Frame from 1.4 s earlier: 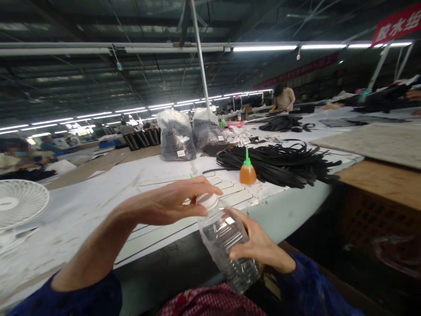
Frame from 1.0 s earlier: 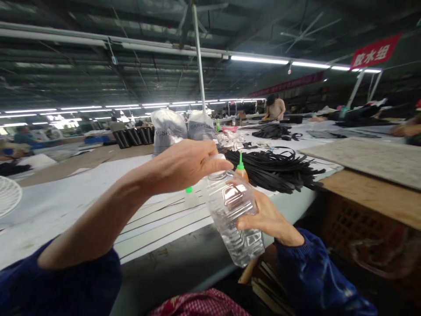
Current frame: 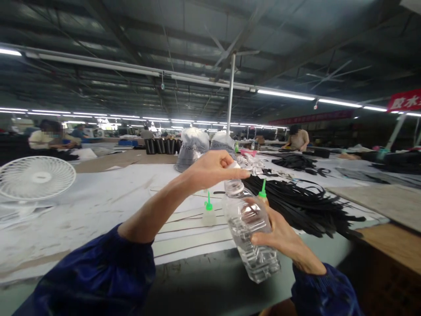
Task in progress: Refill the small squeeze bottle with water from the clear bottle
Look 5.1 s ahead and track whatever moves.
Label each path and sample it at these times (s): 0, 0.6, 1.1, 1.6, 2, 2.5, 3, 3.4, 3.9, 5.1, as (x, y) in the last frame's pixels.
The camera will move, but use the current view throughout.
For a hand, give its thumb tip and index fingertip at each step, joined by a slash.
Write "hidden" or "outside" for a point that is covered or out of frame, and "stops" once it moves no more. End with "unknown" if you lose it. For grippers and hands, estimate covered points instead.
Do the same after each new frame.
clear plastic water bottle: (251, 231) (257, 195) (249, 197) (249, 196) (249, 196) (249, 196) (249, 196) (249, 196) (249, 196) (246, 198)
white bottle cap: (234, 166) (105, 217) (102, 223) stops
small translucent squeeze bottle: (209, 218) (209, 218) (209, 218) (209, 220) (201, 225) (193, 258) (186, 228) (190, 233) (184, 257) (163, 244)
green nozzle cap: (209, 205) (209, 205) (209, 205) (210, 206) (214, 204) (199, 238) (198, 203) (195, 202) (187, 224) (198, 216)
left hand: (246, 173)/(235, 171) (121, 212)/(114, 210) (195, 211)/(190, 205) (218, 219)/(214, 214) (196, 216)/(198, 216) (199, 225)/(201, 240) (185, 226)/(192, 225) (192, 228)/(190, 221) (185, 245)/(195, 239) (173, 248)/(164, 232)
right hand: (249, 236)/(243, 200) (253, 197)/(262, 176) (245, 199)/(257, 180) (216, 218)/(218, 209) (201, 204)/(203, 214) (187, 242)/(190, 243) (186, 208)/(198, 222) (184, 209)/(194, 220) (183, 237)/(183, 235) (248, 197)/(261, 185)

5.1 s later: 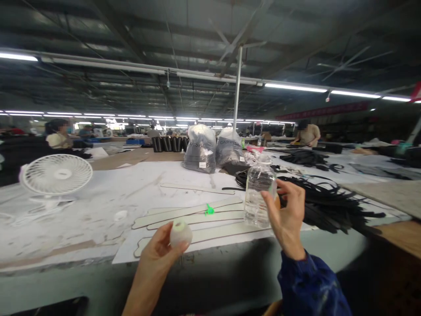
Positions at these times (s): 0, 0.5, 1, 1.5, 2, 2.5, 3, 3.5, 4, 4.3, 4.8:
clear plastic water bottle: (261, 192) (232, 208) (197, 227) (145, 305) (139, 309) (135, 312) (135, 312) (143, 307) (145, 306) (149, 303) (149, 301)
small translucent squeeze bottle: (180, 235) outside outside outside outside outside outside outside outside stops
left hand: (190, 239)/(180, 224) outside/(37, 302) outside outside outside outside outside outside outside outside outside

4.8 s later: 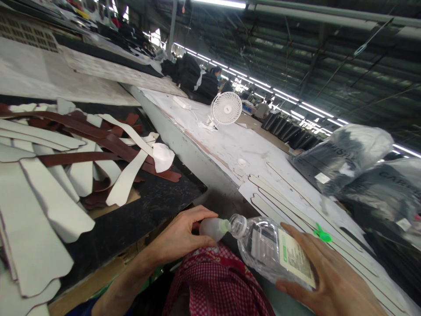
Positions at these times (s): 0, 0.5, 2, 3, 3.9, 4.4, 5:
left hand: (215, 244)/(224, 222) (216, 246)/(224, 223) (214, 242)/(221, 220) (214, 242)/(220, 221) (214, 242)/(220, 221) (214, 243)/(220, 221) (223, 240)/(223, 212)

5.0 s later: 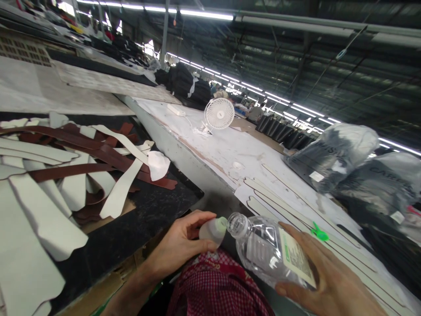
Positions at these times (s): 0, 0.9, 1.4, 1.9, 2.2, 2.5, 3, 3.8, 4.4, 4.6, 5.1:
clear plastic water bottle: (272, 251) (298, 194) (308, 173) stops
small translucent squeeze bottle: (213, 232) hidden hidden (214, 224) (212, 224) (210, 224) (216, 226) (236, 240) (244, 254) (243, 250) (229, 225)
green nozzle cap: (320, 233) (320, 233) (320, 233) (322, 238) (321, 241) (319, 237) (325, 222) (257, 224) (257, 226) (255, 223) (241, 205)

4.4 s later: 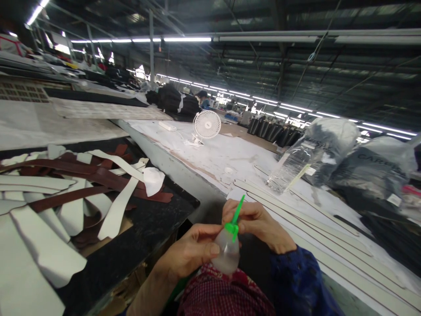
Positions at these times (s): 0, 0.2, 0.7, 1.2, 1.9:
small translucent squeeze bottle: (226, 252) (226, 249) (217, 228) (216, 223) (220, 224)
green nozzle cap: (234, 224) (231, 222) (224, 208) (225, 207) (232, 203)
left hand: (223, 250)/(239, 238) (221, 245)/(238, 233) (224, 230)/(226, 211) (224, 227)/(223, 211) (228, 227)/(227, 211)
right hand: (237, 230)/(226, 225) (233, 225)/(224, 222) (227, 207)/(217, 204) (222, 208)/(219, 205) (222, 202)/(227, 210)

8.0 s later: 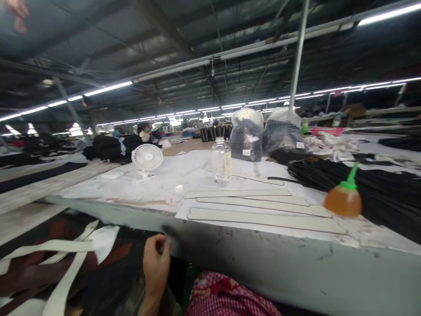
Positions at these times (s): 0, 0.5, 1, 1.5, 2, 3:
white bottle cap: (179, 189) (179, 189) (195, 177) (219, 159) (245, 136) hidden
left hand: (167, 238)/(164, 237) (175, 247)/(178, 250) (183, 187)/(179, 186) (223, 167)/(221, 157) (227, 158)/(209, 145) (231, 151)/(218, 146)

